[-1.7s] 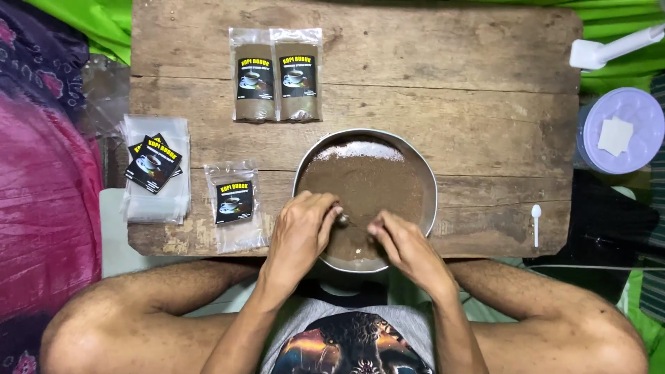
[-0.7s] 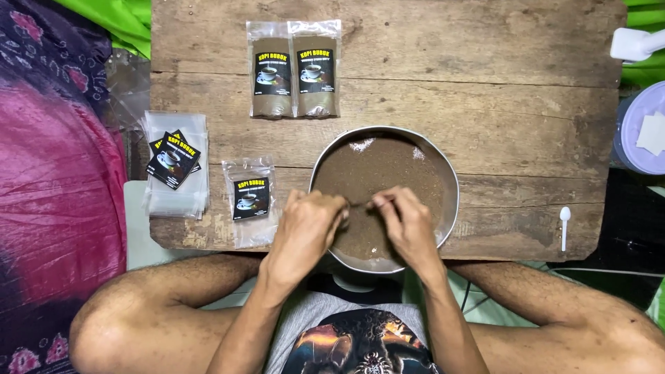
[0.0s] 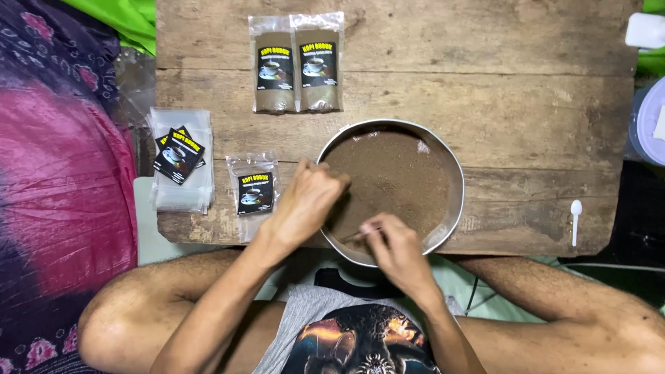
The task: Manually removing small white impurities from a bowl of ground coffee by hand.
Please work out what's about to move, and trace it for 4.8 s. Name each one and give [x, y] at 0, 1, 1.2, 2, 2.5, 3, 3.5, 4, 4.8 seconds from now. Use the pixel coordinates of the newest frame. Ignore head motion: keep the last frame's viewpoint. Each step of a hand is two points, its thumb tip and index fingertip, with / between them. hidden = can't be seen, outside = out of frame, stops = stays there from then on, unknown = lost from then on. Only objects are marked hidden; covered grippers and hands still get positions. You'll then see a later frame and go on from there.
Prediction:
metal spoon: [344, 185] [363, 234] [367, 209] [394, 217] [390, 195] [362, 188] [359, 203] [351, 191] [376, 196]
metal fork: [355, 236] [397, 212] [407, 232] [431, 222] [427, 225] [393, 229] [379, 217] [385, 190] [400, 174]
left hand: [331, 191]/[340, 191] [361, 233]/[358, 236] [361, 207]/[361, 204] [386, 208]/[390, 211] [381, 192]/[382, 192] [355, 181]/[355, 176] [353, 196]/[354, 194] [347, 189]/[345, 192] [367, 216]/[374, 208]
right hand: [367, 231]/[364, 233] [407, 206]/[402, 208] [413, 226]/[409, 228] [442, 219]/[439, 217] [429, 219]/[426, 219] [399, 220]/[397, 221] [386, 210]/[381, 208] [398, 185]/[392, 183] [412, 185]/[410, 181]

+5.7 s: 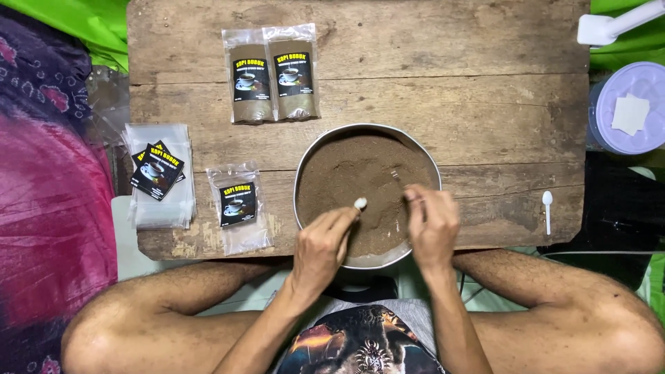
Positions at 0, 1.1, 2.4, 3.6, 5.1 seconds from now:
metal spoon: [359, 205] [339, 182] [367, 221] [365, 201] [355, 222]
metal fork: [399, 180] [368, 211] [409, 174] [379, 186] [370, 225]
left hand: [350, 225]/[358, 215] [330, 198]/[335, 189] [364, 237]/[371, 229] [351, 224]/[358, 215] [349, 230]/[355, 225]
right hand: [412, 196]/[408, 192] [376, 226]/[373, 221] [425, 186]/[418, 182] [387, 198]/[382, 199] [383, 229]/[379, 230]

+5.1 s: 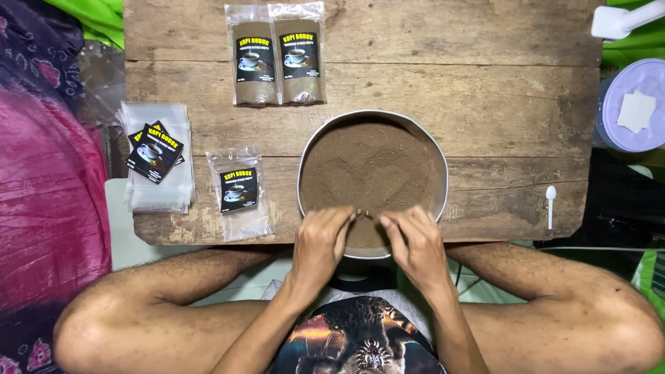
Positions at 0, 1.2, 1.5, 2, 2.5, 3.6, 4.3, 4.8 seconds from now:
metal spoon: [356, 213] [334, 169] [336, 204] [344, 170] [360, 225] [341, 168] [349, 201] [336, 212]
metal fork: [371, 216] [410, 216] [408, 164] [410, 215] [384, 168] [402, 211] [372, 211] [406, 153]
left hand: [350, 220]/[356, 215] [325, 172]/[329, 169] [329, 215]/[332, 210] [338, 174]/[343, 169] [354, 238]/[358, 231] [336, 172]/[340, 167] [342, 201]/[345, 197] [332, 226]/[334, 222]
right hand: [385, 221]/[380, 221] [429, 217]/[424, 217] [420, 159]/[411, 161] [422, 212]/[416, 214] [391, 165]/[387, 170] [414, 210]/[411, 213] [380, 215]/[377, 216] [413, 142]/[407, 145]

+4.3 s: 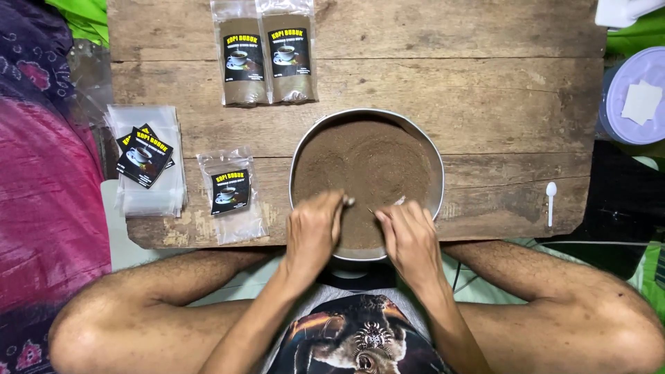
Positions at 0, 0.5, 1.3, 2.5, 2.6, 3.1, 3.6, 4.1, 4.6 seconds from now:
metal spoon: [349, 202] [335, 213] [342, 185] [343, 177] [332, 166] [335, 176] [335, 177] [329, 166] [324, 187]
metal fork: [373, 212] [408, 153] [411, 190] [373, 187] [387, 178] [383, 175] [400, 170] [405, 165] [418, 186]
left hand: [342, 203]/[345, 198] [332, 228]/[334, 223] [346, 185]/[338, 184] [330, 181]/[327, 176] [324, 172]/[321, 169] [333, 178]/[337, 171] [329, 189]/[333, 183] [322, 184]/[326, 171] [320, 201]/[321, 188]
right hand: [381, 217]/[378, 217] [415, 141]/[409, 144] [430, 195]/[422, 198] [380, 203]/[374, 195] [403, 194]/[394, 191] [400, 190]/[391, 188] [413, 188]/[406, 182] [417, 178]/[411, 173] [432, 195]/[429, 189]

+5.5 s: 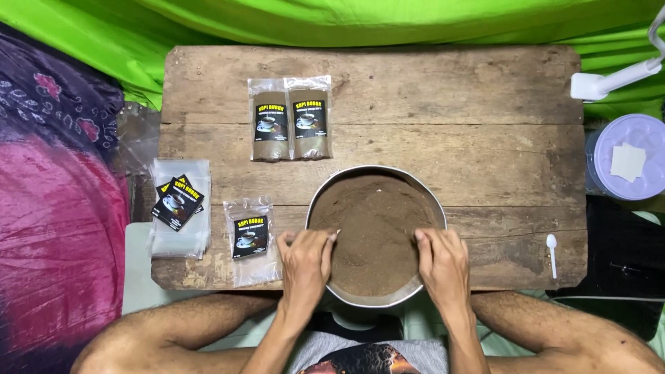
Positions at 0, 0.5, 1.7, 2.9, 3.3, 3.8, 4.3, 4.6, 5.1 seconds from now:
metal spoon: [336, 233] [340, 219] [343, 221] [342, 235] [347, 233] [355, 236] [353, 207] [349, 191] [345, 210]
metal fork: [412, 236] [408, 220] [395, 196] [404, 226] [382, 240] [377, 241] [368, 214] [392, 194] [403, 207]
left hand: [331, 239]/[336, 236] [339, 220]/[343, 217] [341, 229]/[347, 219] [338, 254]/[341, 239] [340, 248]/[345, 233] [348, 247]/[354, 247] [349, 216]/[358, 206] [346, 212]/[352, 196] [336, 228]/[341, 213]
right hand: [419, 235]/[414, 238] [418, 222]/[410, 223] [414, 214]/[405, 208] [415, 242]/[411, 233] [394, 255]/[387, 248] [392, 250]/[383, 248] [377, 225]/[368, 214] [398, 214]/[395, 200] [416, 224]/[411, 215]

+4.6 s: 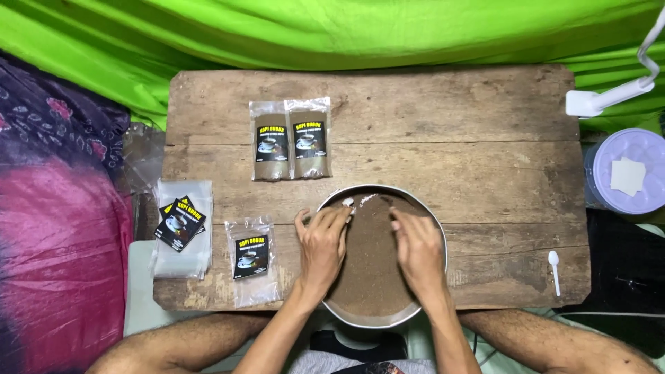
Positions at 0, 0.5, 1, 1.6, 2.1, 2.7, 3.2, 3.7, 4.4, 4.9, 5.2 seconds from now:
metal spoon: [347, 204] [343, 223] [348, 236] [350, 253] [338, 268] [346, 290] [326, 282] [335, 258] [351, 281] [349, 277] [354, 304]
metal fork: [390, 206] [400, 219] [377, 235] [376, 263] [391, 254] [379, 285] [412, 281] [398, 262] [379, 294] [377, 280] [373, 307]
round metal bowl of ground coffee: [378, 256] [375, 257] [371, 275] [370, 284] stops
left hand: [345, 225]/[350, 209] [335, 240]/[340, 226] [345, 248]/[351, 236] [344, 265]/[353, 254] [330, 281]/[338, 278] [344, 292]/[341, 296] [323, 287]/[323, 291] [337, 262]/[339, 255] [350, 281]/[346, 280] [348, 276]/[340, 276] [350, 301]/[348, 304]
right hand: [396, 226]/[393, 212] [413, 235]/[409, 227] [383, 250]/[380, 241] [387, 269]/[383, 272] [401, 259]/[399, 261] [385, 293]/[385, 288] [419, 272]/[420, 281] [408, 260]/[402, 264] [387, 284]/[388, 296] [387, 273]/[384, 279] [375, 302]/[376, 306]

